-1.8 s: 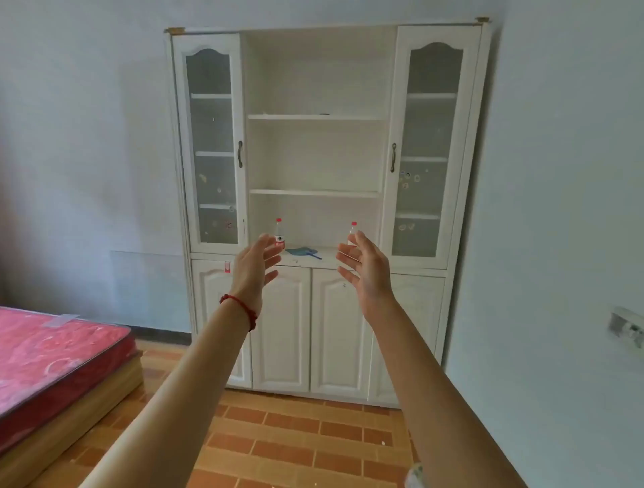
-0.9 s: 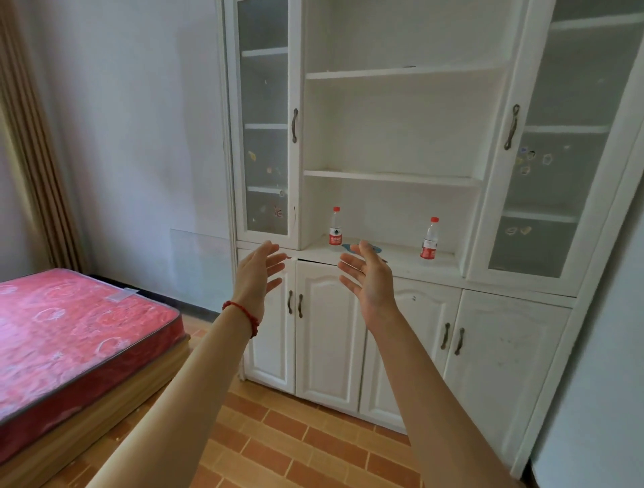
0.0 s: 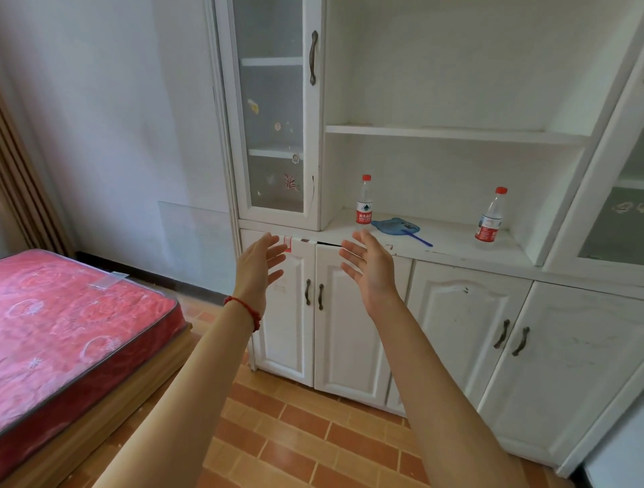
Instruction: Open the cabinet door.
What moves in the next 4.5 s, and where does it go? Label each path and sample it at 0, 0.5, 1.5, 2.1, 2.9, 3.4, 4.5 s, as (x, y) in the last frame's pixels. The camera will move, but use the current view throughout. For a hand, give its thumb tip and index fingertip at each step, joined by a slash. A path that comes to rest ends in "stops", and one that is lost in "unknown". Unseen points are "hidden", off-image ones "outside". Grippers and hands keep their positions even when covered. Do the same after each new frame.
plain white cabinet door: (354, 330) (354, 330) (354, 330) (354, 330) (372, 317) (367, 320) (375, 321)
left hand: (266, 235)/(280, 238) (266, 237)/(275, 238) (291, 226)/(296, 226) (296, 231)/(301, 232) (299, 237)/(304, 238) (298, 243)/(304, 246) (313, 263)/(318, 266)
right hand: (360, 231)/(349, 234) (334, 236)/(328, 239) (323, 228)/(323, 230) (318, 238)/(320, 237) (316, 249)/(318, 244) (310, 258)/(313, 253) (322, 276)/(324, 276)

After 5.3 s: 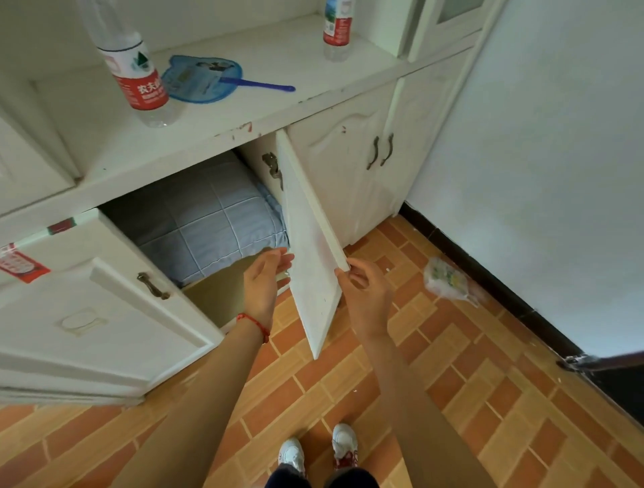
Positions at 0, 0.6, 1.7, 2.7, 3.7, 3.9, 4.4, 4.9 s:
plain white cabinet door: (310, 241) (309, 233) (338, 226) stops
white cabinet door with red stickers: (86, 317) (86, 317) (86, 317) (86, 317) (68, 335) (64, 335) (55, 371) (37, 395)
left hand: (275, 251)/(289, 249) (317, 247)/(333, 243) (264, 286)/(272, 275) (80, 261)/(93, 256) (68, 281)/(79, 273) (66, 298)/(76, 290) (37, 407)/(53, 389) outside/(9, 475)
right hand: (337, 270)/(344, 259) (367, 261)/(372, 248) (341, 264)/(340, 257) (143, 229)/(148, 220) (116, 249)/(114, 240) (116, 269)/(115, 257) (104, 359)/(105, 345) (64, 444)/(65, 427)

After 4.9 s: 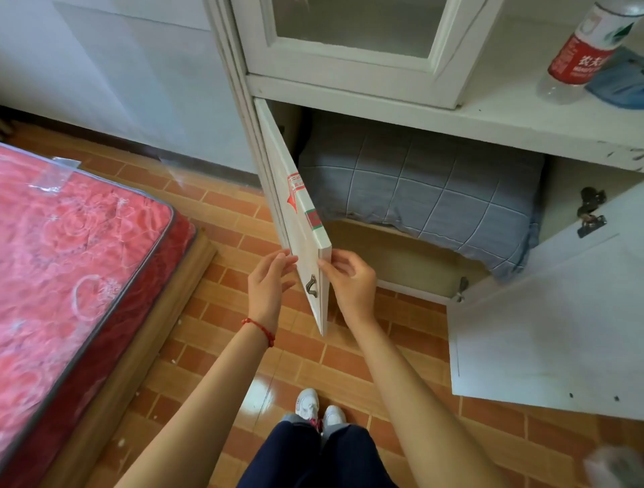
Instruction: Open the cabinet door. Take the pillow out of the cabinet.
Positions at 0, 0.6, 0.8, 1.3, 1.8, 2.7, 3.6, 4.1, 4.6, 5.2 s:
white cabinet door with red stickers: (297, 216) (268, 219) (264, 219) (251, 222) (300, 204) stops
left hand: (281, 254)/(292, 249) (213, 280)/(225, 272) (185, 286)/(199, 278) (145, 291)/(160, 282) (208, 274)/(221, 269) (375, 202)/(384, 200) (376, 165)/(383, 165) (388, 167)/(390, 159) (387, 168)/(386, 147) (385, 165)/(383, 163)
right hand: (321, 262)/(326, 253) (246, 286)/(253, 266) (219, 292)/(228, 269) (188, 292)/(197, 271) (261, 281)/(264, 270) (446, 230)/(448, 222) (451, 192)/(457, 183) (453, 184)/(463, 172) (444, 187)/(457, 167) (446, 179)/(449, 175)

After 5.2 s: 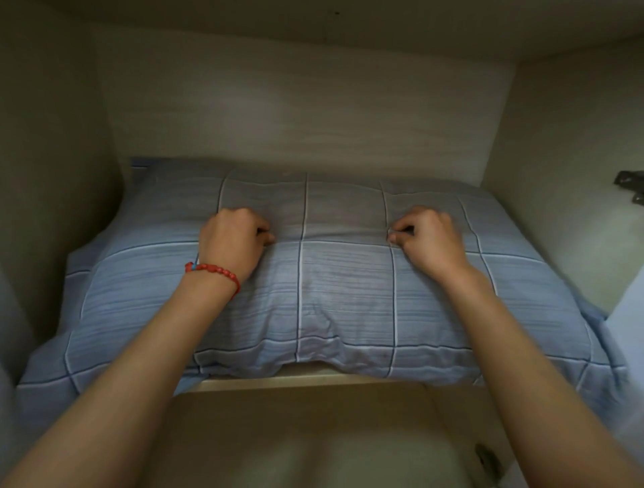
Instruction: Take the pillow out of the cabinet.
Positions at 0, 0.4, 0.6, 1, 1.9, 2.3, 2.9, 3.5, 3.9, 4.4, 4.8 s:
gray checked pillow: (337, 262) (336, 261) (337, 262) (340, 263) (355, 256) (397, 178) hidden hidden hidden hidden hidden
left hand: (270, 228)/(265, 228) (264, 211)/(263, 213) (263, 202)/(257, 208) (258, 186)/(250, 200) (214, 140)/(214, 162) outside/(161, 37) unknown
right hand: (389, 233)/(391, 228) (397, 220)/(394, 221) (407, 208)/(404, 211) (412, 190)/(411, 190) (443, 157)/(440, 162) (530, 71)/(531, 73) unknown

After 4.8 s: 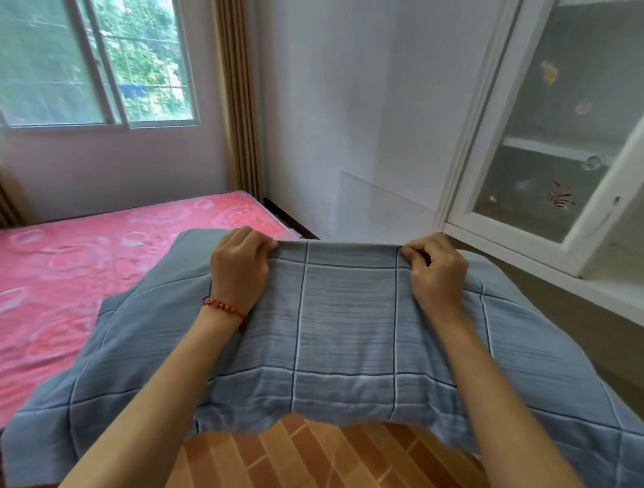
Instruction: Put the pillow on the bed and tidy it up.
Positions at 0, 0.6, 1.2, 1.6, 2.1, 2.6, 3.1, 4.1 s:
gray checked pillow: (340, 327) (181, 283) (114, 231) (47, 225) outside outside outside outside
left hand: (267, 238)/(266, 251) (100, 222)/(102, 230) (27, 201)/(28, 207) outside outside outside outside outside
right hand: (408, 249)/(407, 252) (239, 214)/(237, 216) (147, 178)/(147, 179) (78, 176)/(79, 177) outside outside outside outside

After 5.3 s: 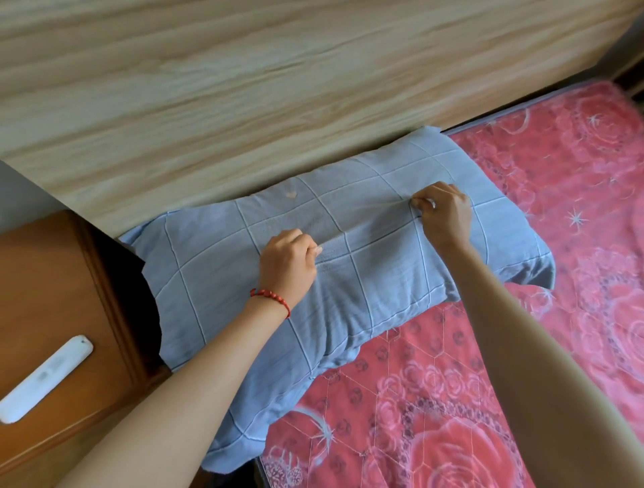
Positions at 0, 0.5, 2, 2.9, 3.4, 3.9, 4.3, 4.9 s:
gray checked pillow: (344, 262) (337, 275) (350, 259) (378, 230) (377, 230) (380, 227) (386, 231) (386, 231)
left hand: (312, 250)/(307, 261) (311, 257)/(308, 252) (198, 299)/(187, 306) (262, 253)/(260, 248) (249, 253)/(246, 252) (295, 265)/(316, 243) (314, 254)/(325, 227) (365, 235)/(379, 215)
right hand: (417, 203)/(413, 203) (402, 239)/(403, 234) (226, 350)/(212, 368) (296, 301)/(297, 319) (280, 317)/(269, 319) (299, 274)/(320, 259) (329, 274)/(360, 265) (372, 246)/(397, 237)

